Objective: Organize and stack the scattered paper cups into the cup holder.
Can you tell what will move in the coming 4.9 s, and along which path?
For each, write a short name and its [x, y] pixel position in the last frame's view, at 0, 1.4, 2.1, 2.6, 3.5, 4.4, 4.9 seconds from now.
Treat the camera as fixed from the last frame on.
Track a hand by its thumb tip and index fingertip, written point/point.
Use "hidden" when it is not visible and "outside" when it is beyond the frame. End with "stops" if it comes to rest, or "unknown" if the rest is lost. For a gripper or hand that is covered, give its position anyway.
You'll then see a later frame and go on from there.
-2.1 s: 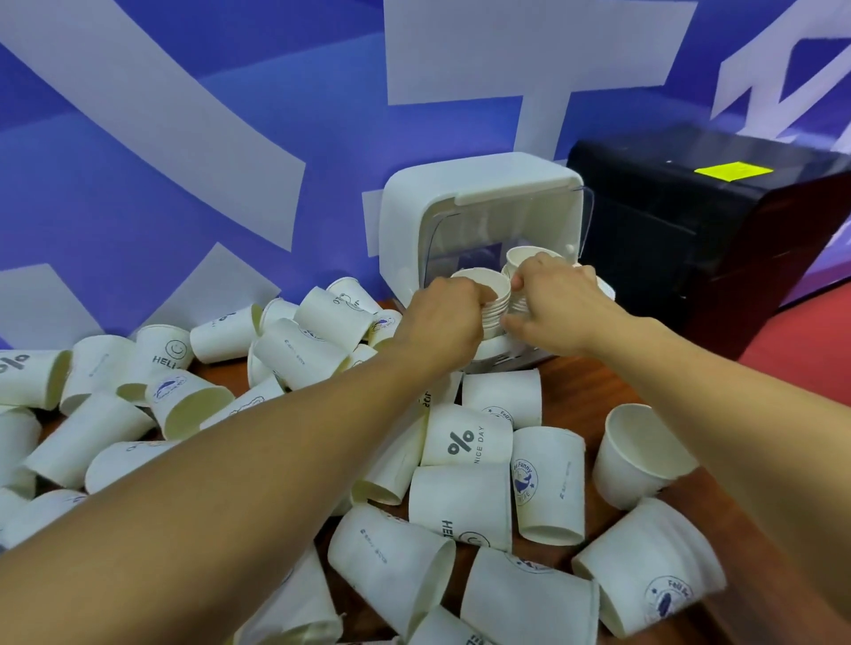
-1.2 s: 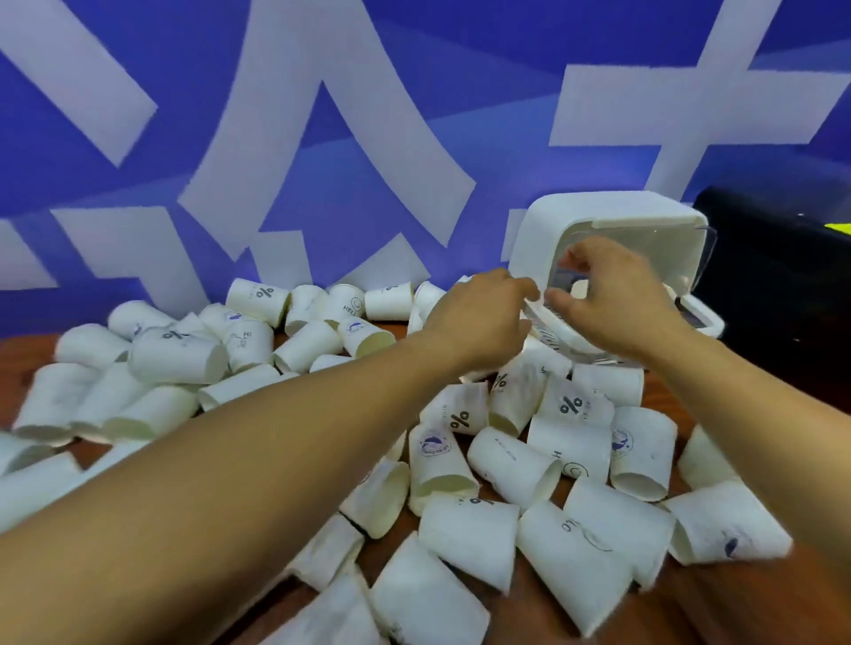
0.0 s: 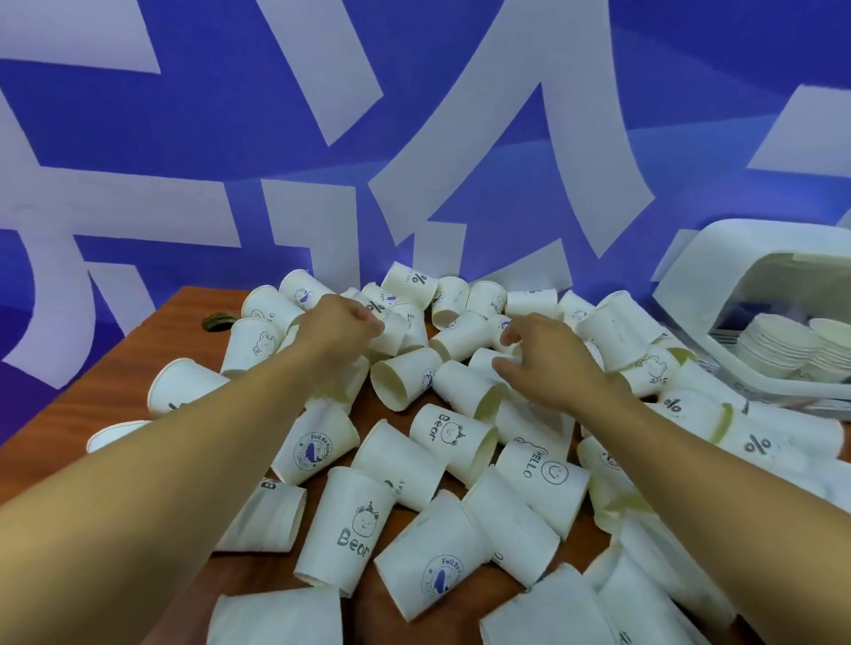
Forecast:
paper cup with percent sign: hidden [592, 291] [841, 285] [784, 329] stops
paper cup with blue whale logo: hidden [640, 304] outside [840, 330] outside stops
white paper cup: hidden hidden hidden hidden hidden [653, 306] [678, 275]
paper cup with percent sign: [693, 425] [693, 425] [693, 425] [693, 425] [693, 425] [693, 425] [691, 406]
left hand: [379, 318]/[375, 321] [582, 287]/[572, 281] [840, 284]/[827, 286] [752, 332]/[769, 337] [690, 311]/[691, 291] [618, 313]/[651, 294] [644, 281]/[644, 274]
right hand: [496, 354]/[504, 338] [653, 303]/[677, 291] outside outside/[828, 337] [818, 321]/[818, 310] [692, 347]/[690, 334] [686, 385]/[679, 366]

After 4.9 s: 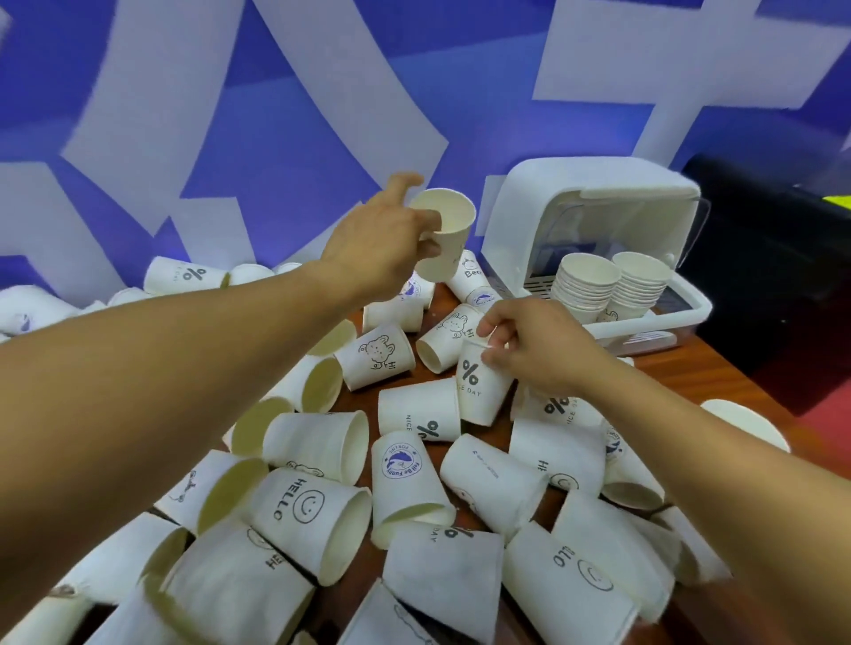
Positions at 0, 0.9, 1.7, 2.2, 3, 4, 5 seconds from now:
white paper cup: [441, 231] [604, 222] [598, 267] stops
paper cup with percent sign: [483, 379] [657, 234] [634, 267] [635, 266] [655, 291] stops
left hand: [427, 242]/[430, 233] [606, 216]/[603, 218] [576, 271]/[588, 280] [588, 275]/[601, 266] outside/[116, 597] outside outside
right hand: [481, 354]/[475, 334] [669, 230]/[668, 210] [655, 281]/[636, 281] [637, 270]/[635, 252] [212, 634]/[242, 560] outside outside

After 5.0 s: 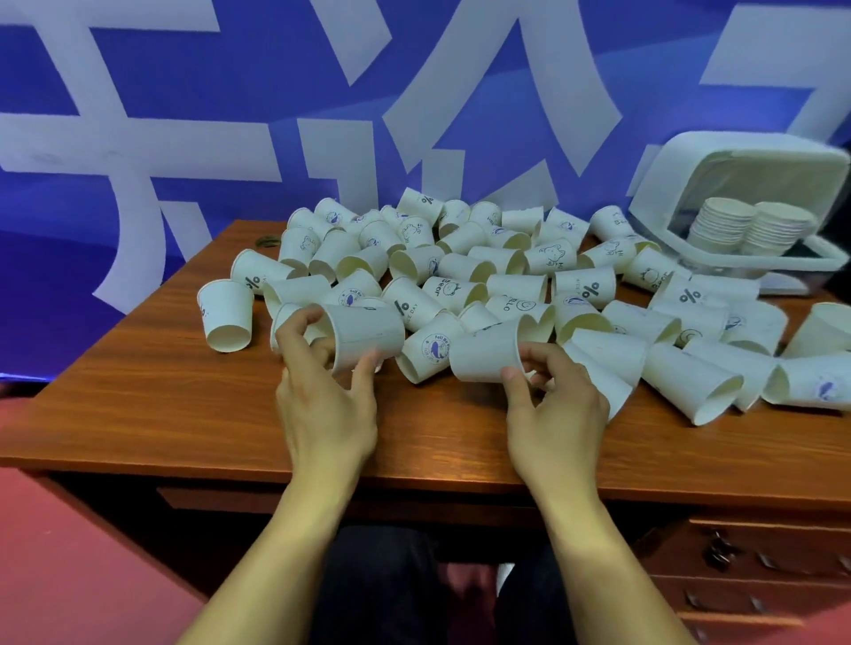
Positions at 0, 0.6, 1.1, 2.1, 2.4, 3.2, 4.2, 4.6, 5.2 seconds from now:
paper cup with bear print: [356, 335] [570, 233] [751, 145] [752, 165] [748, 171] [734, 205] stops
white printed paper cup: [487, 354] [684, 284] [827, 182] [771, 201] [768, 208] [770, 206] [783, 209] stops
paper cup with Hi cartoon: [598, 386] [598, 386] [598, 386] [598, 386] [598, 386] [598, 386] [598, 386] [597, 383] [643, 286]
paper cup with HELLO smiley: [691, 383] [691, 383] [691, 383] [691, 383] [691, 383] [691, 383] [691, 383] [670, 378] [731, 338]
left hand: [375, 352]/[326, 313] [551, 269]/[553, 259] [741, 168]/[731, 171] [763, 165]/[781, 153] [760, 168]/[773, 158] [729, 212]/[739, 202] [656, 338]/[639, 312] [609, 382]/[604, 331] [637, 277]/[659, 248]
right hand: [507, 367]/[514, 351] [687, 318]/[687, 305] [821, 208]/[825, 196] [776, 207]/[764, 195] [772, 214]/[758, 212] [770, 207]/[770, 197] [708, 362]/[740, 371] [705, 376]/[720, 374] [764, 303]/[764, 274]

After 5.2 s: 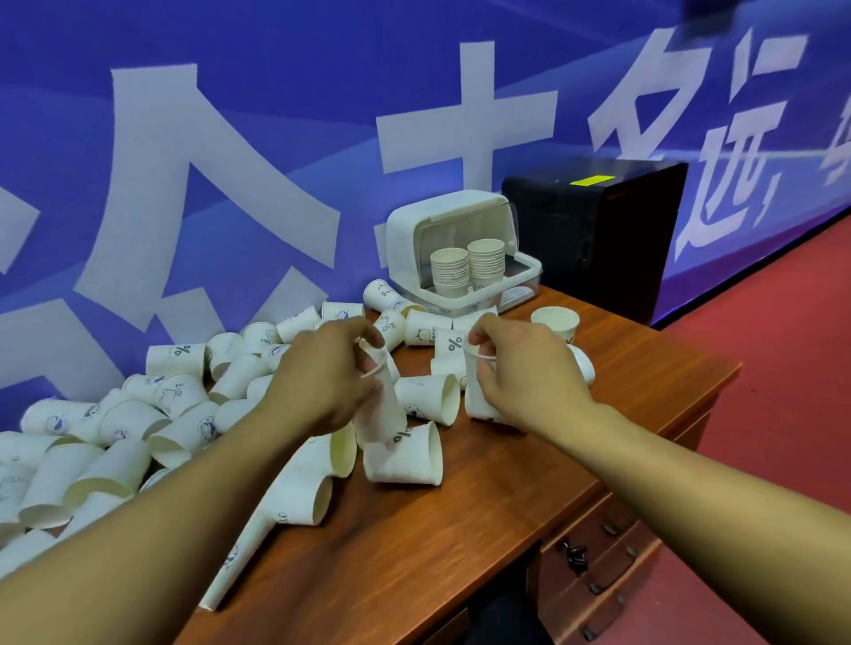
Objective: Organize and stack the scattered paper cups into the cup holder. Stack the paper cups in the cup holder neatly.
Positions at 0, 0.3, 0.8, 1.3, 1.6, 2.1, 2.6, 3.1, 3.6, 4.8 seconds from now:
paper cup with Hi cartoon: [378, 396] [413, 283] [400, 278] [399, 271] [443, 228] [457, 254] [448, 273] [429, 314] [429, 314] hidden
paper cup with HELLO smiley: [483, 383] [490, 281] [489, 257] [501, 254] [498, 211] [474, 247] [479, 244] stops
paper cup with percent sign: [403, 455] [403, 455] [403, 455] [403, 455] [403, 455] [403, 455] [403, 455] [403, 455] [333, 532] [482, 165]
white printed paper cup: hidden [286, 492] [286, 492] [286, 492] [286, 492] [286, 492] [286, 492] [286, 492] [284, 483] [434, 202]
left hand: [380, 378]/[384, 345] [402, 278]/[400, 280] [389, 270]/[385, 274] [391, 261]/[388, 261] [438, 228]/[433, 228] [428, 258]/[438, 256] unknown
right hand: [479, 357]/[468, 333] [501, 270]/[481, 257] [493, 245]/[495, 240] [505, 245]/[510, 238] [503, 201]/[509, 196] [482, 249]/[475, 242] unknown

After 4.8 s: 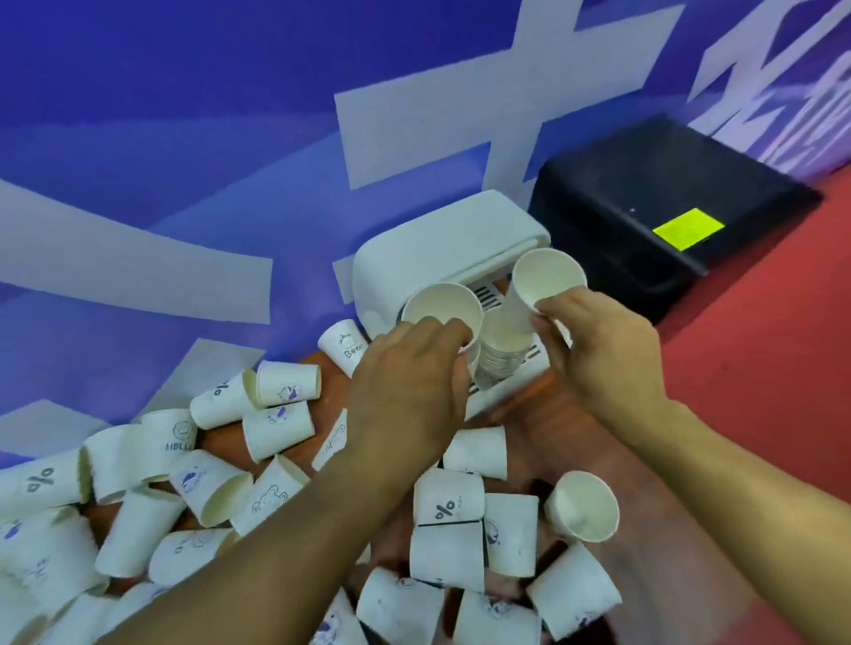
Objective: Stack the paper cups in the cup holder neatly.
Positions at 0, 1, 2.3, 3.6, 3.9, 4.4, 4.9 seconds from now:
paper cup with percent sign: [543, 289] [511, 332] [514, 314] hidden hidden hidden hidden
white printed paper cup: [443, 319] [457, 349] [464, 325] hidden hidden hidden hidden
paper cup with percent sign: [448, 497] [448, 497] [471, 357] [455, 344] stops
white paper cup: [581, 507] [581, 507] [555, 323] [508, 325] stops
left hand: [455, 361]/[456, 352] [471, 389]/[458, 360] [486, 388]/[482, 384] [451, 369]/[447, 375] [456, 364]/[448, 368] [455, 377]/[448, 348] [403, 579]/[388, 559]
right hand: [539, 313]/[541, 314] [530, 358]/[531, 338] [558, 355]/[551, 340] [510, 349]/[509, 343] [507, 343]/[509, 341] [510, 348]/[508, 331] [464, 535]/[468, 525]

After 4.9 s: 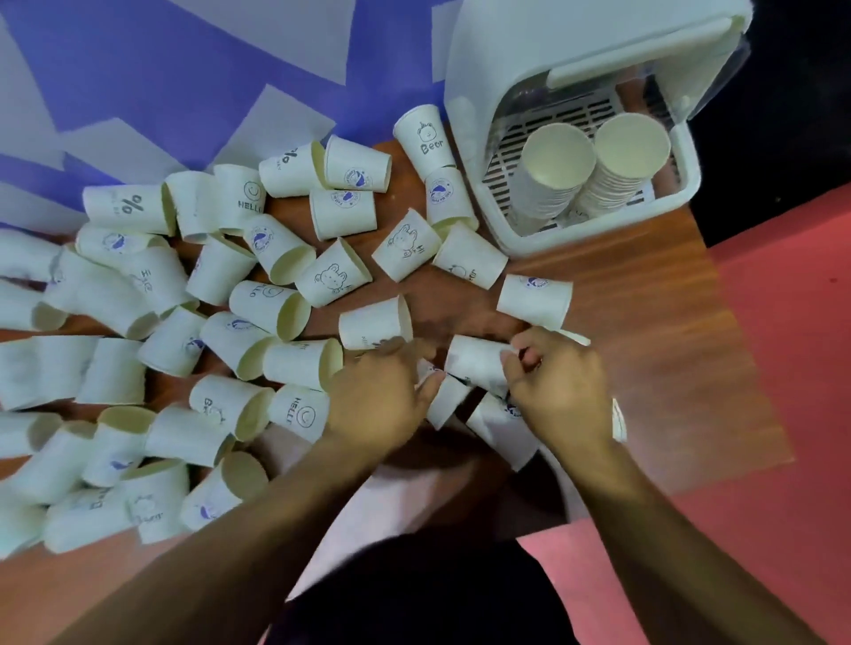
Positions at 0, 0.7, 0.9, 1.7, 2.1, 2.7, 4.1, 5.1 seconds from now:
paper cup with small blue text: [443, 395] [434, 380] [447, 397] [572, 73] [583, 122] [576, 140] [551, 150] hidden
paper cup with HELLO smiley: [479, 363] [478, 356] [485, 345] [698, 95] [675, 115] [637, 141] [630, 141] hidden
paper cup with blue whale logo: [535, 299] [535, 299] [535, 299] [535, 299] [535, 299] [535, 299] [542, 294] [603, 76]
paper cup with blue whale logo: [574, 339] [574, 339] [574, 339] [574, 339] [574, 339] [574, 339] [560, 358] [777, 60]
left hand: [442, 367]/[431, 349] [449, 412]/[471, 408] [443, 395]/[450, 399] [576, 107]/[548, 108] [582, 141]/[556, 144] [582, 166]/[565, 173] [546, 295]/[558, 290] [626, 113]/[599, 129]
right hand: [506, 349]/[511, 343] [500, 347]/[511, 371] [508, 342]/[520, 372] [704, 110]/[709, 122] [672, 134]/[682, 147] [636, 158]/[643, 177] [570, 342]/[573, 333] [713, 112]/[712, 135]

